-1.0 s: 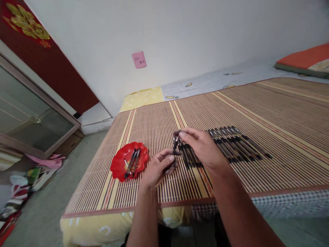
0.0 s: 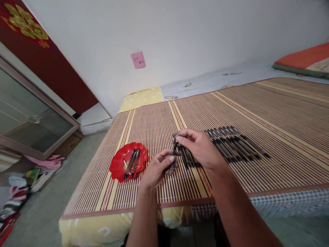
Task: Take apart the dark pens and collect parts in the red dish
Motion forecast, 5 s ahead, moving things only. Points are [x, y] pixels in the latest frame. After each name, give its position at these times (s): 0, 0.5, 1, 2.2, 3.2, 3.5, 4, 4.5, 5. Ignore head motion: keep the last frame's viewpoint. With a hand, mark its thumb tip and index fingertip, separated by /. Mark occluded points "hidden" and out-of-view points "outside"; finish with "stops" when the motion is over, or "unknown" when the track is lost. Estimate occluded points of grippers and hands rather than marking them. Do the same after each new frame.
dark pen: [174, 152] [162, 151] [153, 150] [156, 152] [166, 153] [166, 153] [166, 152] [165, 152] [142, 150]
clear and black pen cap: hidden hidden hidden [167, 157] [176, 131] [173, 134] [170, 140] [167, 144] [143, 144]
left hand: [175, 156]/[178, 155] [165, 152]/[166, 150] [158, 150]/[158, 148] [159, 149]/[159, 149] [168, 153]/[169, 154] [168, 154]/[169, 155] [167, 154]/[171, 156] [168, 153]/[168, 156] [145, 152]/[145, 156]
right hand: [175, 137]/[174, 138] [178, 131]/[176, 137] [176, 144]/[173, 139] [170, 158]/[167, 156] [175, 133]/[177, 122] [173, 135]/[171, 126] [172, 138]/[167, 132] [170, 141]/[164, 138] [170, 141]/[169, 132]

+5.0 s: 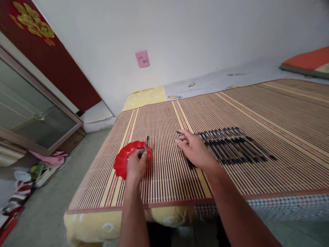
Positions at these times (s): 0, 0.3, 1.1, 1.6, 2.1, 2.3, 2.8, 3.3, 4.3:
dark pen: [146, 148] [135, 155] [137, 155] [137, 156] [136, 157] [137, 157] [137, 156] [137, 158] [137, 160]
left hand: [149, 151]/[149, 154] [134, 158]/[134, 159] [140, 159]/[137, 160] [142, 160]/[138, 161] [140, 161]/[136, 163] [140, 161]/[135, 163] [139, 158]/[135, 161] [141, 162]/[135, 168] [136, 157]/[133, 161]
right hand: [175, 140]/[174, 131] [171, 146]/[168, 141] [177, 141]/[174, 139] [175, 143]/[173, 140] [175, 144]/[171, 141] [174, 144]/[171, 142] [174, 145]/[170, 142] [174, 144]/[171, 142] [192, 130]/[188, 128]

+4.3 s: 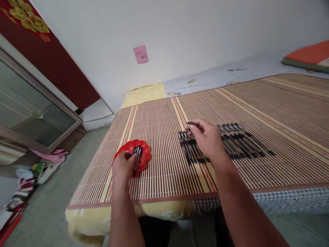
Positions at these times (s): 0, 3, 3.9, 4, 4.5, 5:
dark pen: [187, 154] [187, 154] [185, 152] [185, 153] [180, 155] [163, 155]
left hand: [135, 154]/[132, 158] [188, 225]/[187, 232] [162, 151]/[163, 157] [164, 151]/[165, 157] [164, 151]/[165, 157] [169, 150]/[168, 155]
right hand: [190, 126]/[186, 124] outside [186, 158]/[187, 157] [186, 159]/[188, 158] [187, 162]/[187, 162] [175, 161]/[173, 162]

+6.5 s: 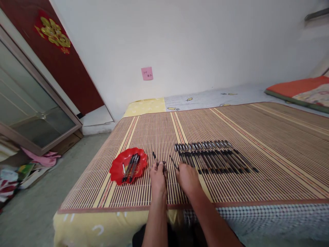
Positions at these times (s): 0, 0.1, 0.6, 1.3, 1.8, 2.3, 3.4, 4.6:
dark pen: [157, 161] [157, 161] [158, 161] [160, 156] [169, 157] [174, 159] [175, 157] [176, 161]
pen refill with tip: [174, 163] [172, 162] [165, 156] [167, 153] [182, 141] [188, 137] [179, 146] hidden
left hand: [165, 159]/[162, 165] [165, 159]/[162, 166] [169, 160]/[165, 162] [170, 158]/[169, 157] [171, 156]/[174, 157] [176, 159]/[179, 158] stops
right hand: [179, 169]/[179, 170] [178, 168]/[179, 169] [169, 165]/[167, 168] [168, 153]/[168, 155] [183, 139]/[182, 140] [189, 135]/[187, 136] [185, 141]/[181, 139] [179, 146]/[177, 147]

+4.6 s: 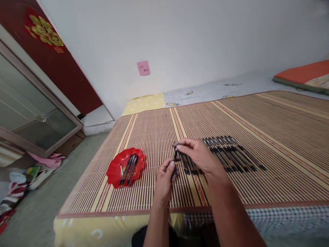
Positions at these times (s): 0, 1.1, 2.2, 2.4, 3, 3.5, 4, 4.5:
dark pen: [174, 163] [175, 163] [175, 163] [175, 163] [176, 164] [176, 164] [176, 164] [169, 159]
left hand: [176, 161]/[177, 161] [176, 162]/[178, 161] [176, 161]/[178, 161] [176, 161]/[179, 161] [176, 161]/[179, 161] [176, 161]/[180, 161] [177, 162]/[179, 160] [172, 160]/[170, 158]
right hand: [176, 146]/[174, 147] [177, 149]/[174, 147] [179, 147]/[174, 146] [177, 146]/[176, 147] [177, 147]/[177, 148] [178, 147]/[175, 148] [179, 146]/[176, 147] [183, 141]/[178, 141]

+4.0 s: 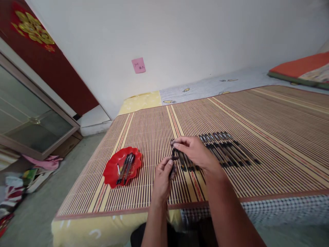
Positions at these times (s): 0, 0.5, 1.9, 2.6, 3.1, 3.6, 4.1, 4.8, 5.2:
dark pen: [172, 162] [165, 157] [157, 158] [163, 157] [162, 156] [163, 156] [123, 164] [125, 167] [125, 167]
clear and black pen cap: hidden [173, 144] [164, 158] [169, 138] [164, 148] [164, 148] [126, 158] hidden hidden
left hand: [173, 159]/[176, 158] [168, 158]/[166, 157] [158, 156]/[158, 158] [166, 158]/[164, 157] [164, 158]/[163, 159] [165, 159]/[164, 159] [121, 166]/[123, 167] [85, 162]/[91, 159] [154, 169]/[156, 172]
right hand: [174, 144]/[171, 145] [179, 139]/[174, 138] [166, 159]/[164, 158] [170, 137]/[171, 130] [164, 144]/[163, 142] [167, 142]/[167, 137] [169, 144]/[168, 142] [210, 122]/[206, 122] [217, 138]/[211, 137]

